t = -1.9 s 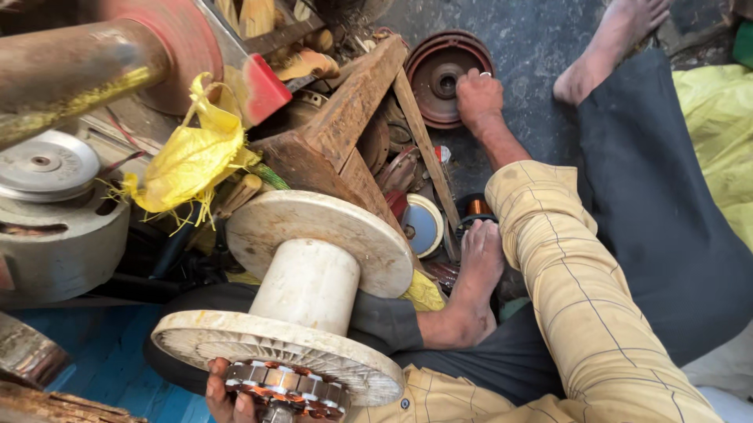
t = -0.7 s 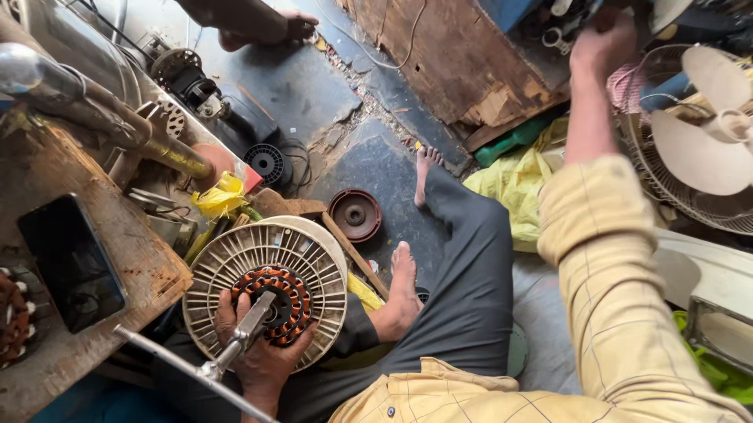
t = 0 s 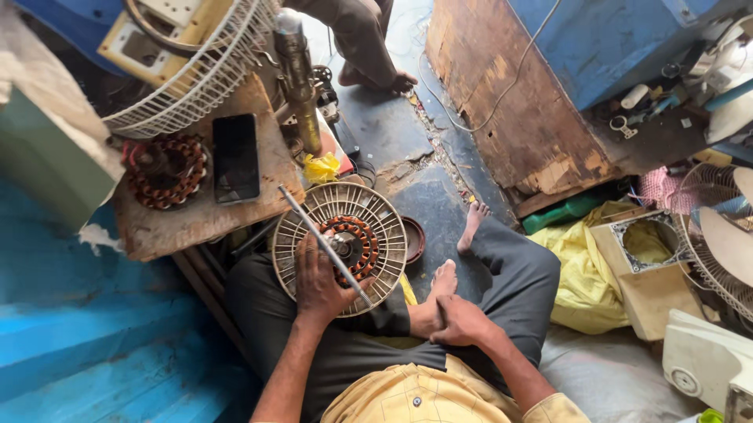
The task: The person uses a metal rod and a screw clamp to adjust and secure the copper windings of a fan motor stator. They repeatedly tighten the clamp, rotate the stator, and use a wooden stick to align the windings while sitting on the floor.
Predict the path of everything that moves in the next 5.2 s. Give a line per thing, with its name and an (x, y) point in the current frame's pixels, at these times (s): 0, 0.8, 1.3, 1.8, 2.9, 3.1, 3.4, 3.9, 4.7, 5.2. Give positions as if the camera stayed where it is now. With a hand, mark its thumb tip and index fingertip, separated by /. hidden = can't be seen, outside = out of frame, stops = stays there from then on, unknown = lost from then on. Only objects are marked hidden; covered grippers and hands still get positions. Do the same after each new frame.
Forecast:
metal T-handle screw clamp (puller): (332, 246) (337, 227) (335, 225) (338, 233) (332, 220) (331, 224) (331, 228) (329, 233) (300, 263) (298, 290)
left hand: (371, 280)/(328, 235) (371, 274)/(325, 230) (369, 274)/(325, 226) (369, 276)/(323, 230) (362, 261)/(319, 208) (361, 264)/(319, 209) (356, 270)/(317, 210) (364, 268)/(320, 210) (356, 279)/(333, 242) (361, 258)/(351, 260)

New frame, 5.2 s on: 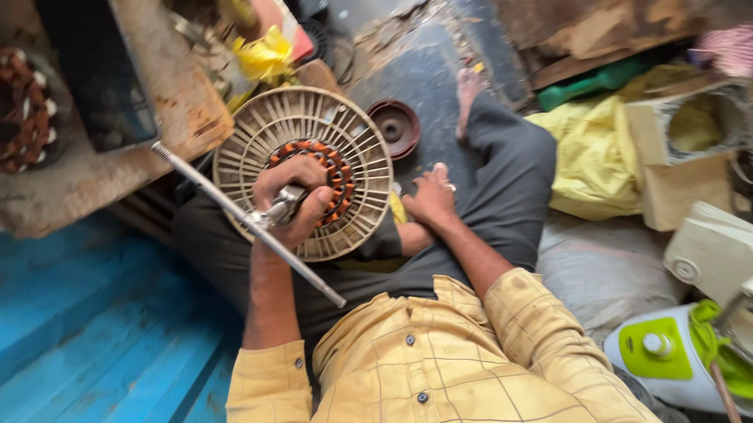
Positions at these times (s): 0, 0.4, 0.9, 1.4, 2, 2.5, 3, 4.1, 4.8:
metal T-handle screw clamp (puller): (269, 214) (279, 216) (300, 199) (308, 180) (291, 190) stops
long cream-handled screwdriver: hidden hidden hidden hidden hidden hidden hidden (206, 266) (301, 296)
left hand: (328, 191)/(315, 195) (334, 199)/(318, 200) (350, 186)/(332, 182) (341, 193)/(321, 153) (217, 89)/(201, 81) (226, 97)/(216, 85) (235, 90)/(226, 81) (223, 308)/(238, 301) (302, 299)/(266, 291)
right hand: (402, 194)/(412, 176) (401, 189)/(413, 175) (403, 185)/(420, 174) (412, 173)/(427, 160) (406, 174)/(417, 160) (407, 171)/(418, 159) (403, 170)/(420, 160) (435, 192)/(440, 174) (399, 252)/(403, 245)

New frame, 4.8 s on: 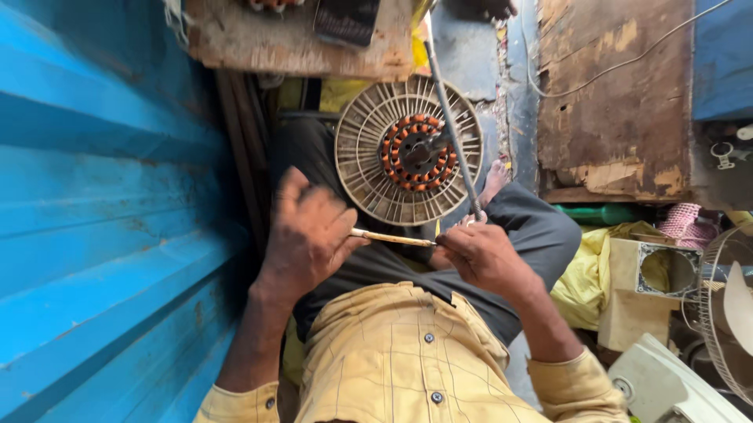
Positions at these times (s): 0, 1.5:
long cream-handled screwdriver: (371, 235) (317, 153)
left hand: (366, 240)/(347, 215) (309, 161)/(307, 151)

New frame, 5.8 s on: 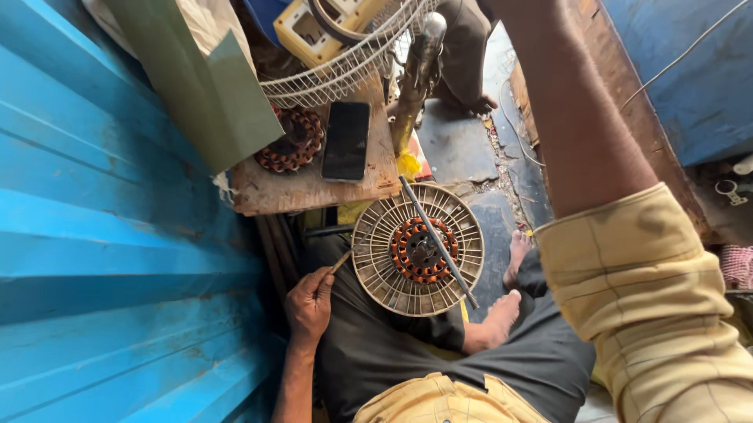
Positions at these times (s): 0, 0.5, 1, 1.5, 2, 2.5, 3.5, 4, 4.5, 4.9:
metal T-handle screw clamp (puller): (433, 242) (433, 242) (433, 242) (449, 242) (448, 237) (440, 234) (426, 237) stops
long cream-handled screwdriver: (334, 268) (334, 267) (335, 268) (351, 252) (351, 252) (370, 245) (287, 245) (287, 275) (287, 300) (326, 280)
left hand: (333, 275)/(329, 268) (332, 275)/(329, 268) (331, 275)/(329, 268) (350, 257)/(348, 249) (350, 252)/(346, 245) (375, 248)/(371, 241) (291, 244)/(290, 249) outside (291, 305)/(293, 313) (321, 295)/(329, 297)

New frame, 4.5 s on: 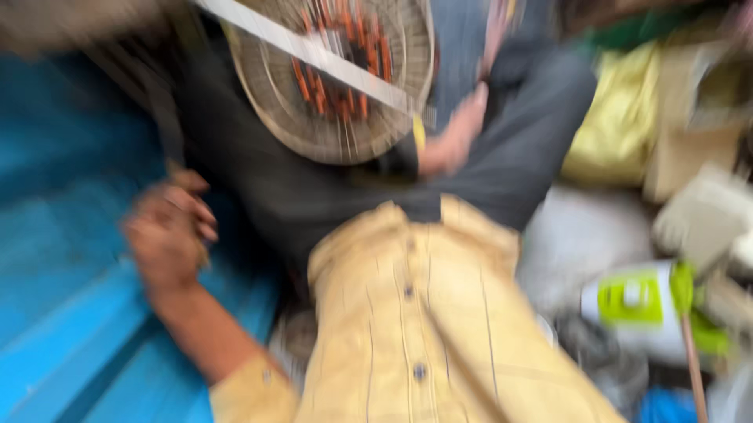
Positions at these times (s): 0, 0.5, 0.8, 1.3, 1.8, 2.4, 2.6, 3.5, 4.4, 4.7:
metal T-handle screw clamp (puller): (320, 53) (320, 53) (320, 53) (315, 49) (313, 60) (303, 82) (332, 63) (335, 80) (342, 80) (346, 72)
long cream-handled screwdriver: (179, 182) (238, 135) (245, 145) (244, 115) (251, 104) (250, 117) (252, 99) (249, 118) (245, 117) (314, 87)
left hand: (185, 189)/(198, 194) (238, 156)/(251, 155) (243, 158)/(253, 154) (248, 121)/(247, 110) (272, 102)/(246, 117) (282, 105)/(257, 127) (292, 96)/(259, 115) (298, 112)/(265, 129) (300, 100)/(272, 116) (323, 89)/(290, 88)
right hand: (359, 67)/(334, 2) (314, 30)/outside (336, 73)/outside (287, 91)/(259, 30) (295, 40)/(323, 59) (277, 55)/(292, 53) (336, 64)/(317, 32) (370, 104)/(352, 64) (356, 119)/(363, 73) (411, 119)/(348, 72)

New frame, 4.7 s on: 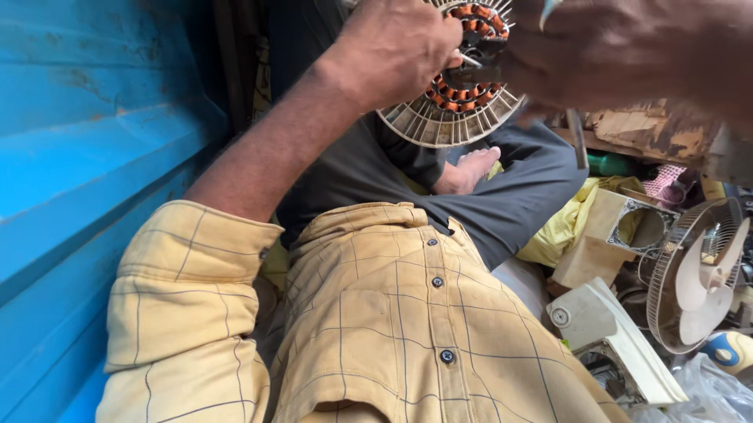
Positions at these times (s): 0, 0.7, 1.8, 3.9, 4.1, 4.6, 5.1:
metal T-handle screw clamp (puller): (494, 59) (509, 13) (501, 54) (441, 41) (441, 41) (441, 41) hidden
long cream-handled screwdriver: (453, 54) (363, 9) (418, 23) (255, 4) hidden hidden hidden
left hand: (461, 60)/(430, 43) (457, 52)/(422, 47) (466, 76)/(433, 45) (273, 35)/(268, 19) (267, 165)/(271, 164) (293, 194)/(295, 191) (238, 259)/(244, 252)
right hand: (526, 123)/(501, 60) (567, 134)/(517, 58) (538, 156)/(525, 77) (635, 43)/(606, 22) (557, 36)/(526, 26) outside (461, 129)/(465, 127)

